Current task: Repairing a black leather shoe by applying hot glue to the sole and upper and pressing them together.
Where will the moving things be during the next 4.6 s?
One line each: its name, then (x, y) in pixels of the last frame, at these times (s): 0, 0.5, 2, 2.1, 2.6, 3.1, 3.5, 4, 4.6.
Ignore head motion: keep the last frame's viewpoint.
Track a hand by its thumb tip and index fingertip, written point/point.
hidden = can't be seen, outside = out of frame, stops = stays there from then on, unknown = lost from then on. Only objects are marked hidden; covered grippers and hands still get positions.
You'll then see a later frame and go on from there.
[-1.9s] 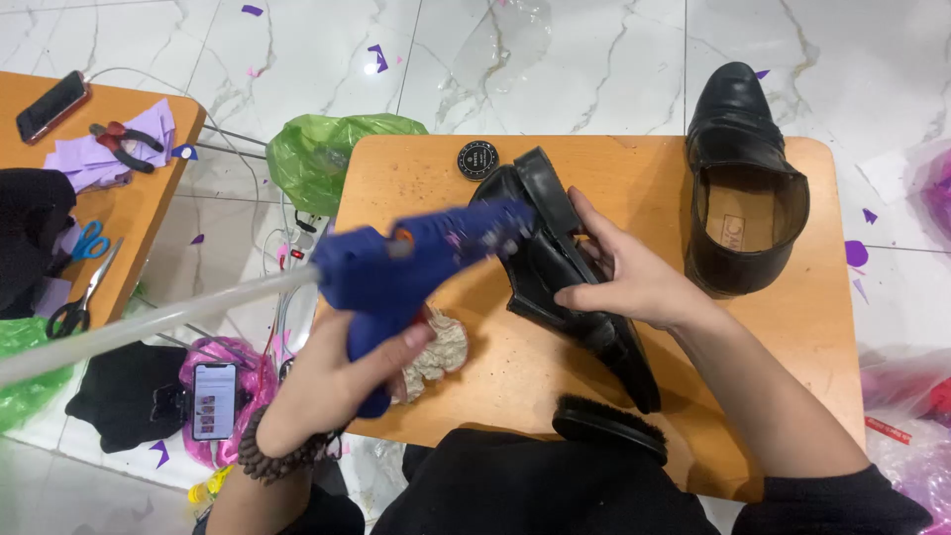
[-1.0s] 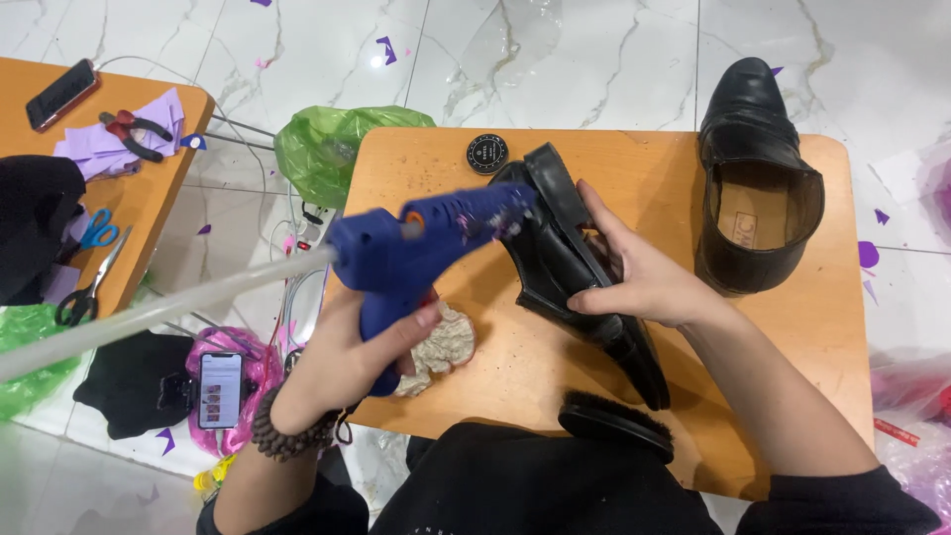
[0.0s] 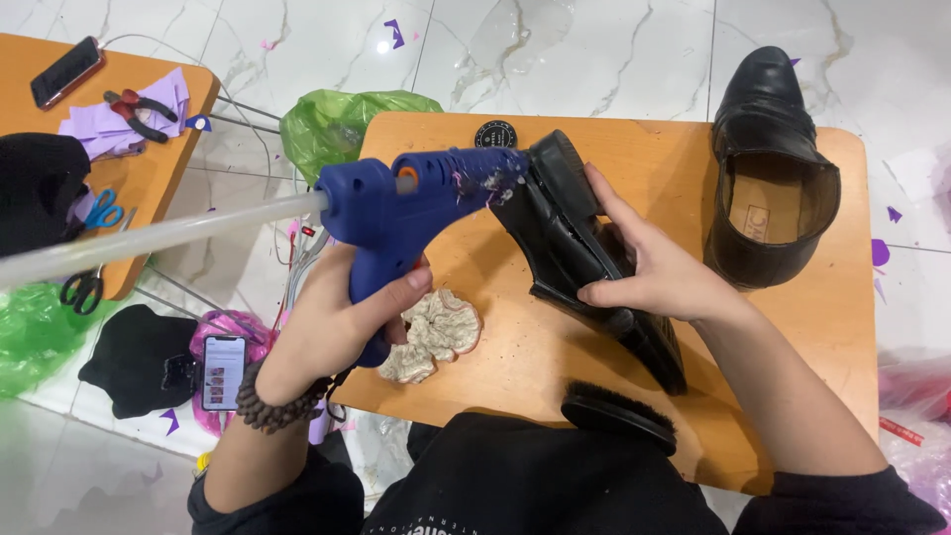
blue hot glue gun: (409, 208) (379, 208) (378, 201) (356, 210) (315, 258) (318, 266) (311, 255) (305, 260) (305, 262)
black leather shoe: (580, 256) (582, 256) (593, 251) (601, 249) (599, 257) (596, 258) (597, 265) stops
left hand: (435, 278)/(420, 292) (410, 275)/(395, 294) (415, 262)/(403, 284) (367, 281)/(386, 282) (330, 331)/(352, 316) (337, 344)/(346, 325) (335, 325)/(355, 339) (327, 328)/(342, 349) (330, 329)/(341, 346)
right hand: (584, 299)/(585, 169) (594, 303)/(583, 170) (614, 304)/(599, 167) (627, 298)/(603, 166) (642, 312)/(602, 188) (640, 315)/(600, 189) (645, 320)/(604, 197) (646, 318)/(600, 193) (644, 322)/(592, 198)

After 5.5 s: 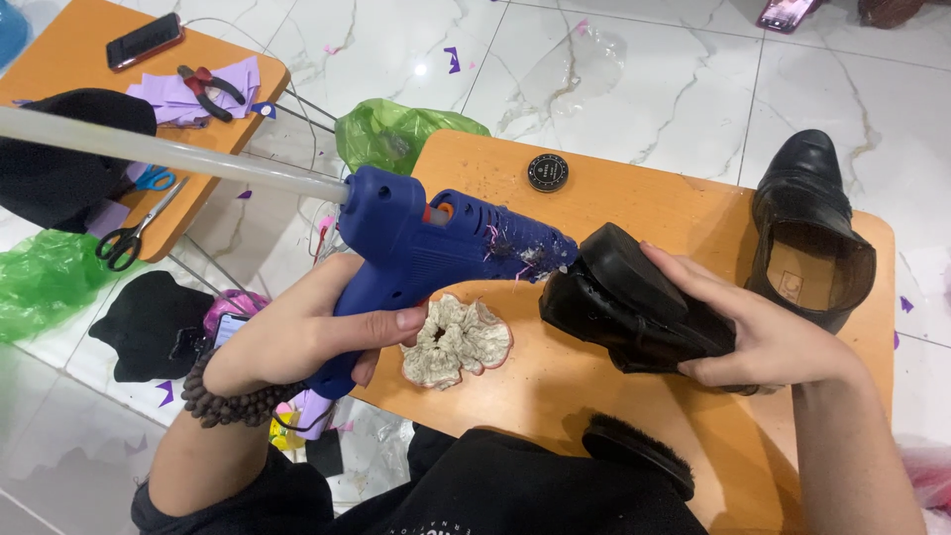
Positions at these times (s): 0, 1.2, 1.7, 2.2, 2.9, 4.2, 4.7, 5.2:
black leather shoe: (635, 309) (638, 312) (662, 284) (624, 294) (624, 289) (633, 310) (624, 315) (670, 309)
left hand: (422, 325)/(393, 340) (408, 314)/(400, 329) (429, 245)/(440, 260) (520, 263)/(503, 215) (591, 273)/(624, 237) (609, 344)/(653, 324) (608, 355)/(655, 329) (604, 281)/(688, 272)
right hand: (692, 368)/(646, 250) (690, 370)/(646, 253) (679, 335)/(675, 225) (625, 336)/(665, 209) (592, 375)/(703, 224) (752, 340)/(653, 278) (708, 343)/(622, 274) (799, 348)/(741, 220)

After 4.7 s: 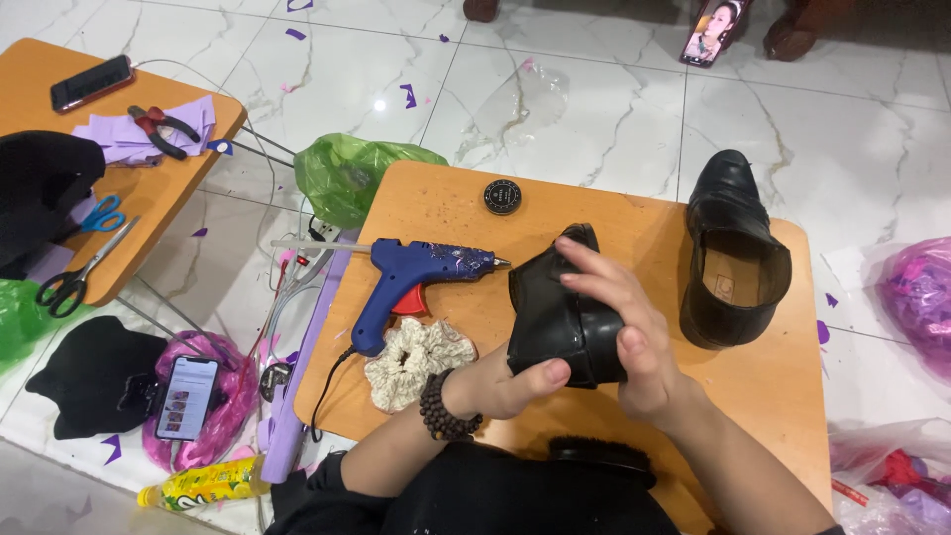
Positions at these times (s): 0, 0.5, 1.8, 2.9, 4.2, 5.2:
black leather shoe: (568, 315) (603, 304) (601, 327) (621, 329) (755, 238) (732, 278)
left hand: (559, 355)/(598, 327) (547, 285)/(622, 274) (575, 310)/(613, 286) (612, 343)/(635, 321) (761, 322)/(746, 165) (733, 355)/(719, 224)
right hand: (635, 330)/(562, 277) (698, 322)/(647, 221) (658, 275)/(600, 206) (706, 227)/(595, 225) (909, 206)/(786, 162) (881, 314)/(773, 253)

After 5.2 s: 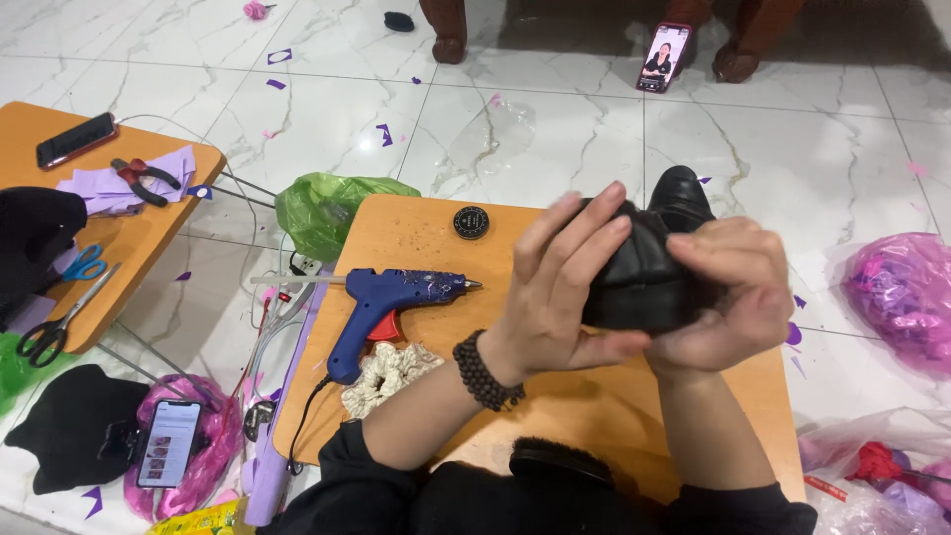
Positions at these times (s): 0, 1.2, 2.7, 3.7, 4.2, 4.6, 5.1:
black leather shoe: (642, 275) (613, 286) (640, 276) (608, 280) (579, 273) (595, 259) (560, 240)
left hand: (644, 343)/(625, 227) (640, 383)/(614, 304) (634, 360)/(613, 260) (607, 321)/(619, 300) (615, 320)/(622, 281) (571, 288)/(611, 251) (593, 280)/(602, 291)
right hand: (762, 296)/(680, 251) (677, 383)/(623, 260) (815, 238)/(689, 235) (713, 220)/(614, 194) (700, 193)/(612, 154) (733, 260)/(628, 196) (633, 267)/(634, 263)

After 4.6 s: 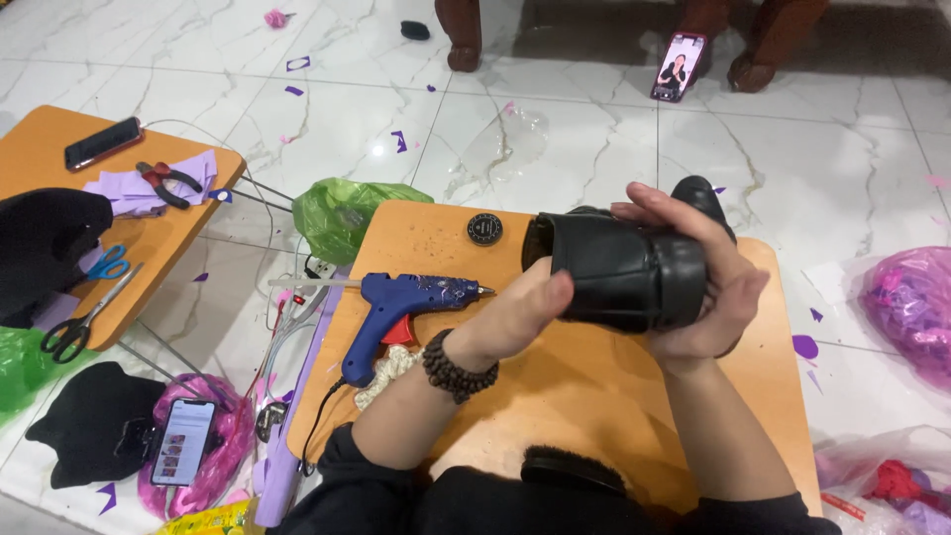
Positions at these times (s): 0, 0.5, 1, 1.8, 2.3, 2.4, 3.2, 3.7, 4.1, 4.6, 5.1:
black leather shoe: (612, 267) (579, 248) (566, 258) (601, 299) (600, 307) (601, 309) (616, 247) (595, 275) (593, 275) (592, 276) (595, 265)
left hand: (588, 296)/(628, 260) (612, 288)/(619, 299) (576, 278)/(592, 272) (628, 363)/(631, 334) (637, 382)/(641, 346) (636, 385)/(631, 354) (557, 347)/(569, 306) (559, 382)/(564, 355) (560, 376)/(560, 355) (562, 378)/(560, 356) (388, 303)/(349, 328)
right hand: (753, 271)/(646, 206) (651, 276)/(652, 272) unknown

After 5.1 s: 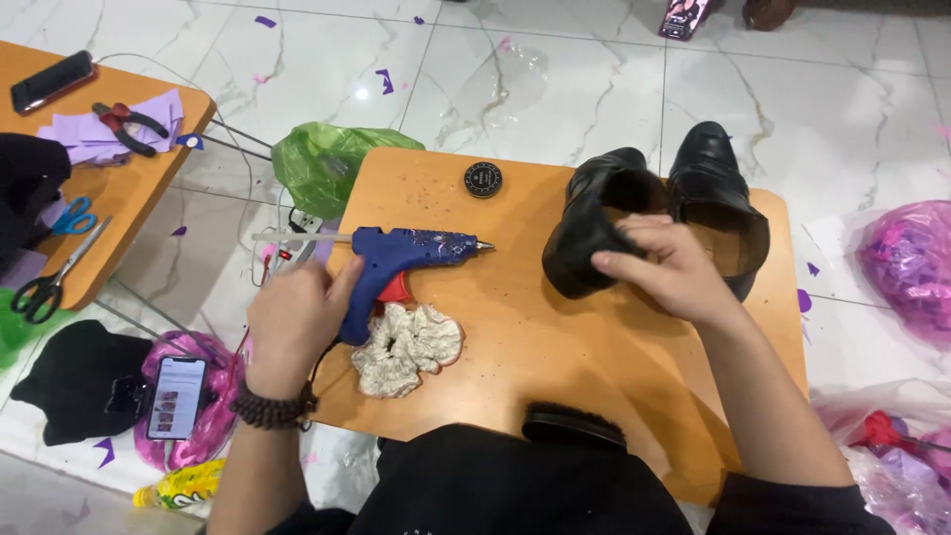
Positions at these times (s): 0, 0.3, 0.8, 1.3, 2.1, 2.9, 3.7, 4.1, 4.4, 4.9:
blue hot glue gun: (392, 254) (393, 256) (411, 277) (408, 279) (403, 272) (413, 288) (418, 280) (425, 284) (423, 295) (436, 306)
black leather shoe: (603, 220) (604, 208) (601, 198) (600, 203) (596, 209) (594, 203) (601, 191) stops
left hand: (379, 262)/(338, 289) (382, 276)/(372, 281) (425, 336)/(431, 317) (426, 337)/(416, 320) (425, 326)/(409, 320) (413, 346)/(407, 293) (426, 321)/(413, 322) (433, 322)/(411, 337) (422, 351)/(410, 325) (431, 354)/(409, 326)
right hand: (595, 264)/(611, 278) (603, 225)/(603, 239) (599, 218)/(595, 228) (599, 220)/(595, 233) (588, 227)/(589, 245) (597, 217)/(582, 220) (602, 197)/(587, 201) (603, 198)/(586, 198) (601, 204)/(585, 193) (605, 200)/(590, 188)

